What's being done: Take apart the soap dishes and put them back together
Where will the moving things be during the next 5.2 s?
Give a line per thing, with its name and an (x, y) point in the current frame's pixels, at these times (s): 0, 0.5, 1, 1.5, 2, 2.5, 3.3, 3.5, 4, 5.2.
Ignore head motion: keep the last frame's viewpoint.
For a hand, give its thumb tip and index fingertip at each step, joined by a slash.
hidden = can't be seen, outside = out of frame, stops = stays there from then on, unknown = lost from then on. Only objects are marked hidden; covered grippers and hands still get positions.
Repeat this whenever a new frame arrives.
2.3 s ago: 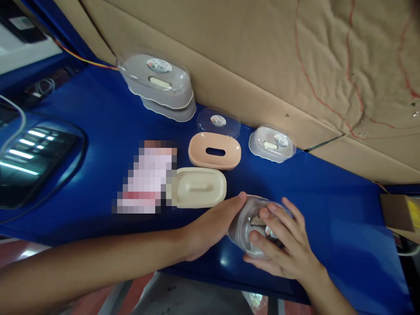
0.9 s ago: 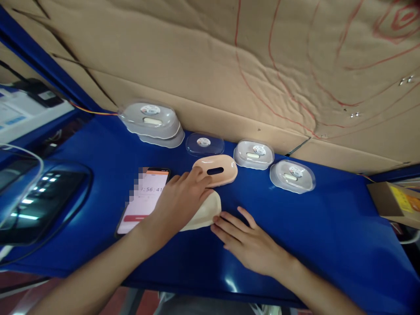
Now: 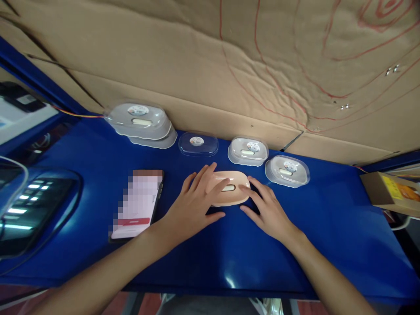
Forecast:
peach slotted soap dish tray: (228, 188) (241, 204) (242, 199) (246, 201) (246, 203) (249, 203) (246, 207) (244, 207) (249, 206) (246, 203)
clear lid of peach soap dish: (198, 144) (198, 144) (207, 165) (244, 196) (245, 201) (248, 208) (246, 212) (244, 212) (250, 211) (246, 205)
left hand: (221, 209)/(227, 182) (226, 221)/(242, 196) (213, 177)/(211, 161) (242, 214)/(241, 188) (245, 225)/(250, 199) (248, 230)/(242, 185) (250, 216)/(233, 189) (237, 188)/(235, 187) (248, 217)/(242, 185) (243, 202)/(240, 182)
right hand: (244, 206)/(239, 187) (253, 194)/(255, 175) (261, 185)/(254, 177) (272, 181)/(251, 178) (261, 188)/(250, 180) (259, 216)/(270, 189) (263, 232)/(263, 194) (265, 214)/(262, 188) (272, 204)/(267, 184) (263, 199)/(264, 181)

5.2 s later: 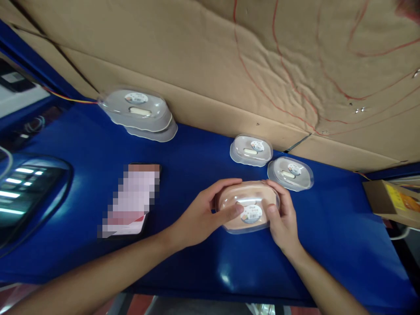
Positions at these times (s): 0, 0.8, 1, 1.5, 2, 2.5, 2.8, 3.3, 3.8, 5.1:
peach slotted soap dish tray: (248, 207) (203, 163) (202, 161) (208, 147) stops
clear lid of peach soap dish: (248, 208) (204, 160) (203, 158) (208, 144) stops
grey slotted soap dish tray: (251, 152) (251, 152) (251, 152) (251, 152) (250, 177) (241, 206) (240, 212) (237, 215) (236, 208) (251, 183)
clear lid of grey soap dish: (252, 149) (252, 149) (252, 149) (252, 149) (251, 173) (247, 193) (253, 180) (247, 176) (249, 155) (249, 155)
left hand: (246, 206)/(243, 183) (223, 176)/(224, 155) (220, 180)/(224, 154) (222, 159)/(224, 138) (246, 189)/(252, 173) (238, 232)/(243, 174) (229, 232)/(239, 198) (219, 229)/(235, 199) (224, 228)/(232, 191) (202, 242)/(236, 199)
right hand: (266, 203)/(268, 183) (242, 209)/(239, 194) (242, 211)/(237, 198) (241, 212)/(236, 200) (261, 204)/(259, 189) (258, 210)/(260, 187) (260, 195)/(260, 178) (262, 192)/(255, 182) (253, 217)/(247, 188) (255, 201)/(253, 191)

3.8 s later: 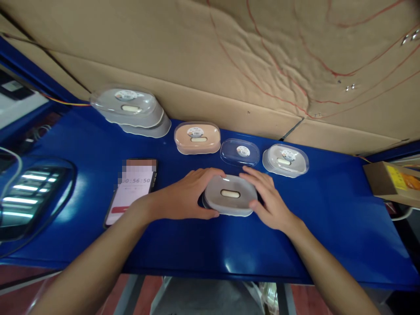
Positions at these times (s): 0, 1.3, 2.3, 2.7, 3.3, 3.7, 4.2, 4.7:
grey slotted soap dish tray: (230, 195) (244, 172) (241, 169) (241, 169) (240, 169) (244, 173) (233, 176) (221, 175)
clear lid of grey soap dish: (240, 152) (240, 152) (240, 152) (240, 152) (240, 152) (240, 152) (240, 152) (236, 141)
cream soap dish base: hidden (223, 216) (230, 205) (230, 205) (232, 204) (229, 190) hidden hidden
left hand: (218, 214)/(225, 179) (199, 229)/(230, 187) (223, 223)/(231, 193) (224, 197)/(222, 192) (219, 223)/(232, 188) (222, 203)/(224, 169) (226, 185)/(218, 154) (207, 161)/(215, 160)
right hand: (245, 202)/(239, 176) (249, 188)/(247, 179) (242, 203)/(235, 203) (236, 209)/(234, 207) (245, 185)/(243, 173) (254, 186)/(248, 180) (242, 197)/(235, 190) (246, 157)/(243, 139)

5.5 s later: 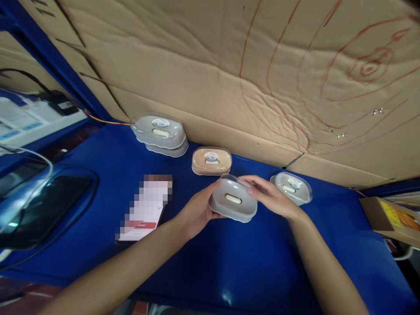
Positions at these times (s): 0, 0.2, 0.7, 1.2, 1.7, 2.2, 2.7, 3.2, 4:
peach slotted soap dish tray: (212, 162) (212, 162) (212, 162) (213, 163) (214, 178) (228, 212) (233, 221) (240, 214) (233, 199)
clear lid of peach soap dish: (212, 159) (212, 159) (212, 159) (213, 160) (213, 176) (224, 188) (226, 182) (221, 180) (221, 180)
grey slotted soap dish tray: (234, 200) (233, 200) (232, 194) (249, 181) (254, 176) (258, 175) stops
clear lid of grey soap dish: (237, 192) (234, 194) (234, 191) (251, 178) (255, 172) (259, 172) stops
left hand: (222, 181)/(230, 185) (217, 179)/(231, 183) (217, 175)/(231, 177) (220, 183)/(221, 166) (217, 191)/(217, 174) (228, 201)/(223, 175) (224, 195)/(227, 175) (243, 232)/(244, 200) (236, 213)/(230, 193)
right hand: (246, 190)/(239, 180) (240, 208)/(233, 189) (238, 213)/(234, 188) (251, 197)/(253, 174) (255, 187)/(256, 170) (242, 225)/(246, 188) (248, 239)/(241, 235) (250, 234)/(246, 221) (249, 245)/(242, 244)

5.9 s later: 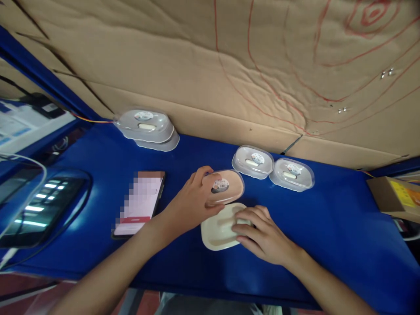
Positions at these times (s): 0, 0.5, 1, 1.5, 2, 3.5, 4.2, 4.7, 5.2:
peach slotted soap dish tray: (223, 187) (226, 182) (226, 183) (236, 202) (234, 209) (205, 151) stops
clear lid of peach soap dish: (222, 186) (226, 180) (225, 182) (235, 198) (234, 208) (205, 147) stops
cream soap dish base: (224, 227) (226, 221) (226, 221) (238, 223) hidden hidden hidden hidden hidden
grey slotted soap dish tray: (291, 176) (291, 176) (291, 176) (291, 176) (291, 176) (260, 206) (242, 230) (238, 200) (233, 192)
clear lid of grey soap dish: (293, 172) (293, 172) (293, 172) (293, 172) (293, 172) (263, 204) (281, 183) stops
left hand: (219, 203)/(222, 180) (225, 201)/(227, 172) (220, 199)/(226, 174) (224, 221)/(234, 189) (224, 230)/(234, 200) (245, 236)/(242, 185) (238, 261)/(253, 211) (240, 204)/(235, 189) (233, 197)/(228, 183)
right hand: (239, 237)/(234, 231) (240, 231)/(234, 222) (241, 230)/(234, 222) (265, 223)/(270, 223) (247, 219)/(245, 195) (257, 222)/(260, 198) (274, 193)/(277, 176) (257, 213)/(262, 200) (258, 222)/(249, 217)

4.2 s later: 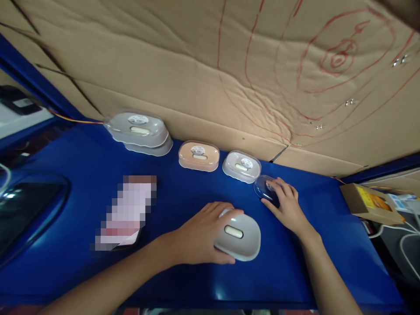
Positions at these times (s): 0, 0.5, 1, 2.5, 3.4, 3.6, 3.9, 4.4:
grey slotted soap dish tray: (235, 234) (232, 205) (227, 198) (233, 218) (242, 223) (246, 222) (250, 210) (249, 212)
clear lid of grey soap dish: (270, 189) (272, 189) (272, 189) (271, 187) (260, 189) stops
cream soap dish base: hidden hidden (229, 218) (227, 261) (227, 261) (227, 261) (238, 239) (237, 234)
left hand: (231, 267)/(245, 215) (235, 208)/(229, 194) (228, 202)/(222, 189) (222, 245)/(233, 222) (230, 239)/(236, 217) (231, 236)/(235, 226) (228, 232)/(231, 213) (222, 250)/(232, 216)
right hand: (264, 199)/(267, 182) (249, 217)/(254, 204) (251, 226)/(242, 221) (265, 194)/(268, 180) (260, 199)/(259, 187) (251, 221)/(245, 212) (242, 230)/(239, 217) (256, 226)/(248, 217)

